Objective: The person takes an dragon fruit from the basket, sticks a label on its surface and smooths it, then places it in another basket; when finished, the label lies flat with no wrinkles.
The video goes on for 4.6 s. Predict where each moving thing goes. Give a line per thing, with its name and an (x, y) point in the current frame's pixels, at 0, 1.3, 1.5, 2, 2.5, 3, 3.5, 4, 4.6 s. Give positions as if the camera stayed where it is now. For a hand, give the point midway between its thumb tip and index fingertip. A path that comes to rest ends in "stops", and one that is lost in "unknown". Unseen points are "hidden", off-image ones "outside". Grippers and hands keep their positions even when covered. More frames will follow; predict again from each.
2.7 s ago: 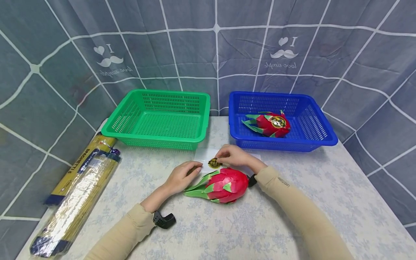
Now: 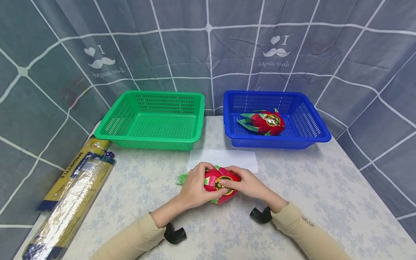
left hand: (217, 180) (208, 169) (213, 173) (208, 169) (213, 172) (220, 181) (219, 179) (213, 173) (209, 174)

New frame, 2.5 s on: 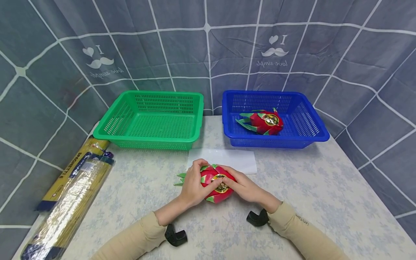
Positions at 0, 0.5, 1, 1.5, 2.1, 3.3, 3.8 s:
red dragon fruit with green tips: (214, 183) (215, 184) (215, 183) (214, 180) (213, 179) (214, 182) (223, 185)
round gold and black label sticker: (221, 184) (222, 187) (221, 186) (219, 184) (219, 190) (220, 183) (229, 187)
left hand: (211, 172) (218, 180) (217, 179) (212, 173) (208, 174) (201, 169) (222, 182)

